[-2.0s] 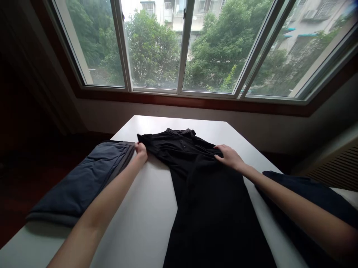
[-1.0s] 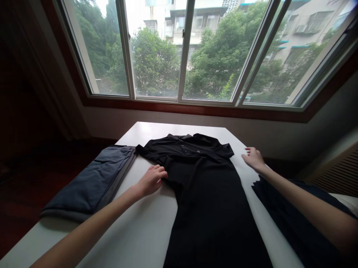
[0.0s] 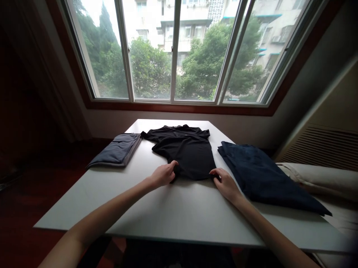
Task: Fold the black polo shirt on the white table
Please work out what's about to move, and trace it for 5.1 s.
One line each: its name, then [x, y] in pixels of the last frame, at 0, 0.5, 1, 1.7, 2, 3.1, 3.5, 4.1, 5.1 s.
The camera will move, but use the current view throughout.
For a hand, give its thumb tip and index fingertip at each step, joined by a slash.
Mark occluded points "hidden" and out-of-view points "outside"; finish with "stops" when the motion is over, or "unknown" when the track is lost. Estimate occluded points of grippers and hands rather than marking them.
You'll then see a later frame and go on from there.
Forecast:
black polo shirt: [186, 151] [184, 158] [182, 162] [179, 162] [175, 163] [175, 163] [166, 152] [165, 146] [168, 148]
left hand: [173, 174]/[178, 166] [156, 184]/[164, 183] [149, 195]/[153, 198] [162, 195]/[162, 193] [159, 201]/[162, 189] [151, 147]/[148, 144] [151, 146]/[150, 146] [149, 144]/[149, 143] [145, 146]/[148, 142]
right hand: [217, 178]/[210, 175] [234, 174]/[229, 170] [225, 183]/[221, 178] [234, 181]/[225, 177] [244, 189]/[228, 179] [174, 143]/[172, 143] [146, 137]/[146, 135] [149, 128]/[149, 128] [169, 134]/[170, 134]

